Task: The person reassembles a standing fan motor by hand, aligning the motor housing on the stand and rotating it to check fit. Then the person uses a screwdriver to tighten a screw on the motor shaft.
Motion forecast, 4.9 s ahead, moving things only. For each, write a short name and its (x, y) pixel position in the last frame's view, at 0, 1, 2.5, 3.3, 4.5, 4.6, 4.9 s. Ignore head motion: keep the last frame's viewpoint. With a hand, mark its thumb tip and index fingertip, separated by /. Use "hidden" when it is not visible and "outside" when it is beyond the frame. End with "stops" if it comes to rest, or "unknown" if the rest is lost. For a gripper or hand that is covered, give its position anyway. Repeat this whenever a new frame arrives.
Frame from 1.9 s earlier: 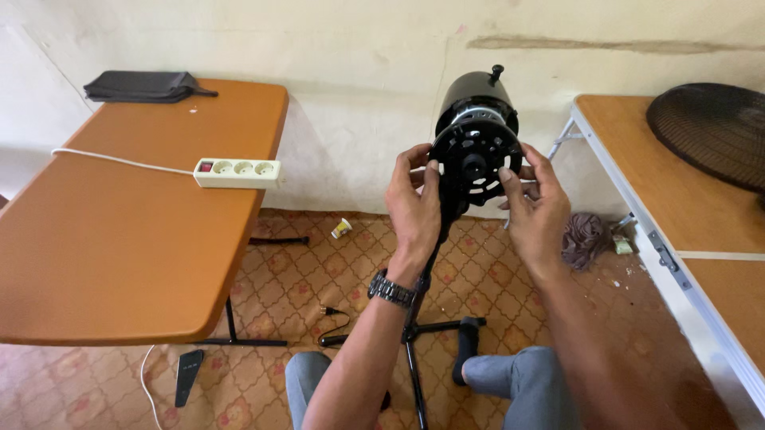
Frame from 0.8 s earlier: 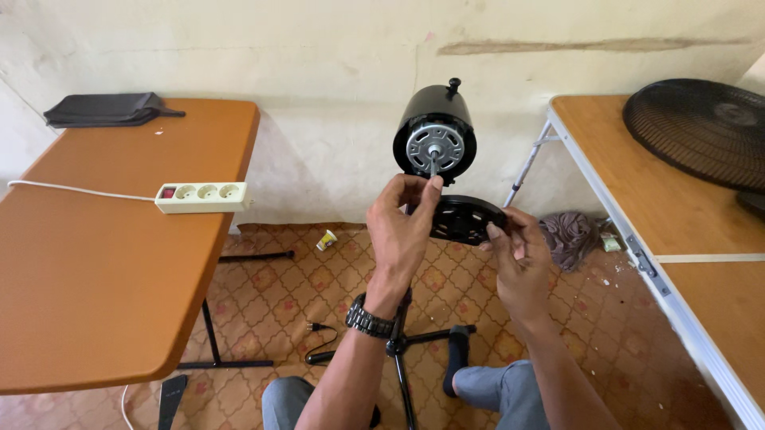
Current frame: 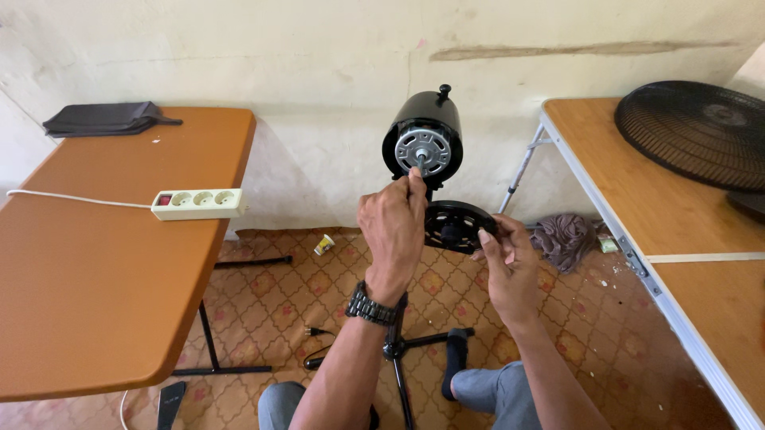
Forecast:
round black slotted motor cover: (454, 228) (424, 183) (422, 158) stops
black fan motor housing on stand: (424, 139) (424, 139) (424, 139) (424, 139) (424, 122) stops
left hand: (418, 171)/(419, 206) (384, 174)/(384, 153) (385, 149)/(383, 130) (388, 140)/(389, 122) (394, 141)/(391, 114) stops
right hand: (485, 236)/(489, 219) (457, 183)/(464, 166) (451, 162)/(465, 141) (450, 158)/(465, 144) (451, 152)/(464, 130) stops

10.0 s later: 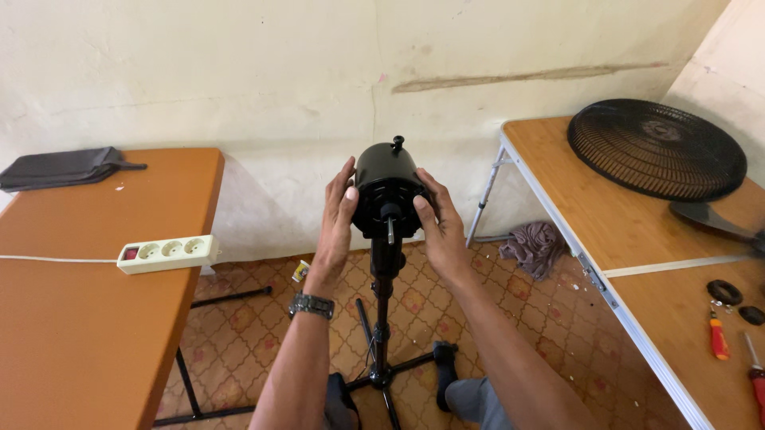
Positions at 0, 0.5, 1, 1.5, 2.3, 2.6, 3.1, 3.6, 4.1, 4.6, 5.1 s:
left hand: (353, 189)/(351, 160) (368, 199)/(361, 149) (368, 201)/(356, 149) (370, 204)/(358, 152) (371, 204)/(357, 155) (368, 203)/(357, 157) (378, 205)/(353, 163) (364, 207)/(354, 177) (379, 195)/(357, 157) (375, 195)/(358, 159) (362, 239)/(357, 214)
right hand: (419, 197)/(419, 172) (416, 200)/(416, 175) (418, 201)/(417, 175) (418, 201)/(416, 175) (420, 200)/(416, 175) (419, 202)/(417, 178) (408, 223)/(427, 184) (409, 216)/(427, 188) (421, 203)/(429, 187) (420, 205)/(425, 188) (405, 206)/(419, 179)

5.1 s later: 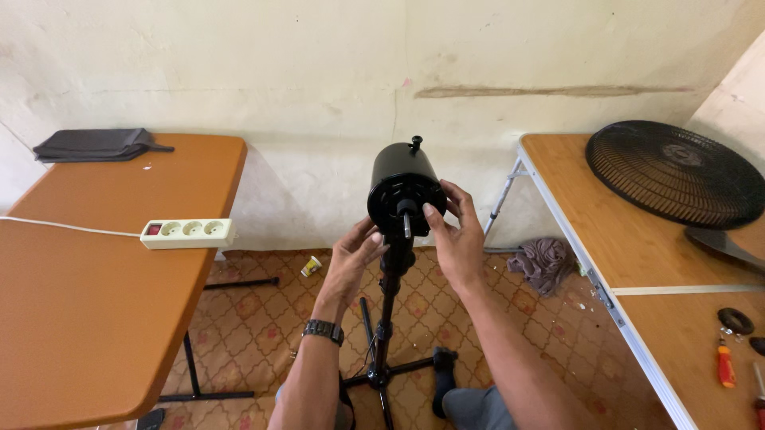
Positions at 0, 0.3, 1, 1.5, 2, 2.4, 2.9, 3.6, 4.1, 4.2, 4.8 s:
round black slotted motor cover: (406, 204) (408, 203) (412, 206) (411, 207) (410, 206) (409, 208) (408, 211) (409, 211) (417, 211) (423, 213) (427, 216)
black fan motor housing on stand: (404, 172) (403, 171) (404, 171) (406, 170) (406, 170) (407, 172) (407, 175) (406, 176) (408, 176) (413, 177) (419, 181)
left hand: (381, 236)/(376, 213) (392, 241)/(376, 202) (396, 233)/(377, 188) (399, 233)/(387, 196) (399, 231)/(378, 189) (390, 208)/(364, 165) (407, 197)/(395, 159) (405, 198)/(393, 163) (410, 199)/(397, 165) (415, 202)/(402, 166) (419, 204)/(408, 169)
right hand: (427, 208)/(441, 183) (424, 205)/(447, 173) (424, 205)/(441, 174) (426, 204)/(440, 174) (425, 205)/(441, 174) (430, 208)/(448, 174) (436, 206)/(441, 177) (437, 207)/(440, 178) (445, 205)/(444, 179) (449, 203)/(449, 176) (455, 207)/(455, 181)

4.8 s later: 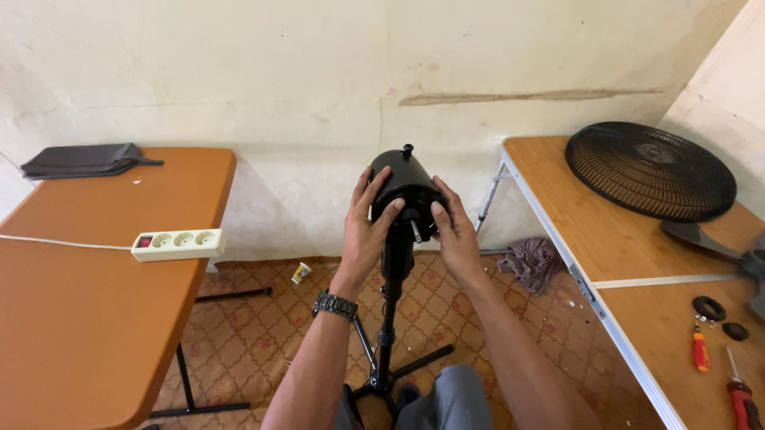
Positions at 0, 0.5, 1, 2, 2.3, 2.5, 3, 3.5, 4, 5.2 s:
round black slotted motor cover: (409, 213) (407, 213) (406, 212) (404, 216) (407, 222) (407, 223) (402, 226) (404, 211) stops
left hand: (400, 202)/(389, 168) (415, 198)/(384, 163) (414, 199)/(393, 157) (417, 212)/(398, 164) (418, 217)/(401, 170) (414, 220)/(401, 174) (410, 222)/(395, 177) (405, 194)/(392, 164) (403, 193)/(388, 165) (415, 202)/(393, 161)
right hand: (435, 204)/(435, 178) (436, 204)/(431, 180) (435, 205)/(434, 182) (431, 216)/(435, 190) (434, 224)/(437, 194) (433, 226)/(439, 196) (425, 226)/(432, 196) (431, 200)/(430, 186) (429, 200)/(427, 187) (434, 208)/(435, 182)

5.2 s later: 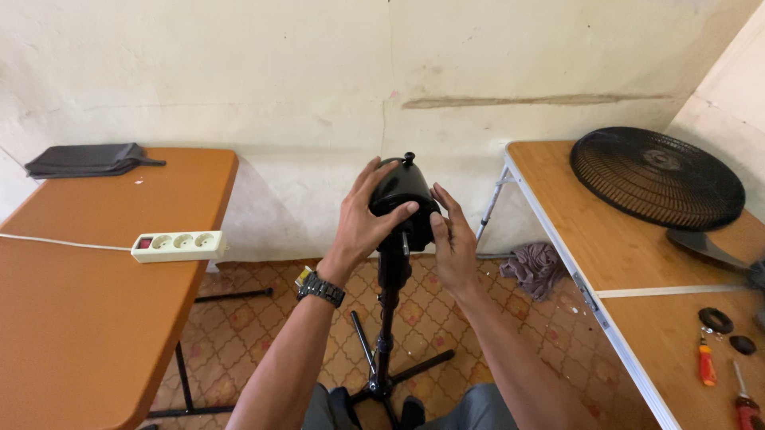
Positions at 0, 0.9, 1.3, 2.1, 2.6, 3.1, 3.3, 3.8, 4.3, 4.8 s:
left hand: (416, 208)/(394, 166) (417, 205)/(400, 170) (417, 205)/(399, 171) (416, 204)/(399, 171) (417, 205)/(399, 169) (414, 204)/(395, 164) (410, 204)/(391, 164) (403, 207)/(380, 168) stops

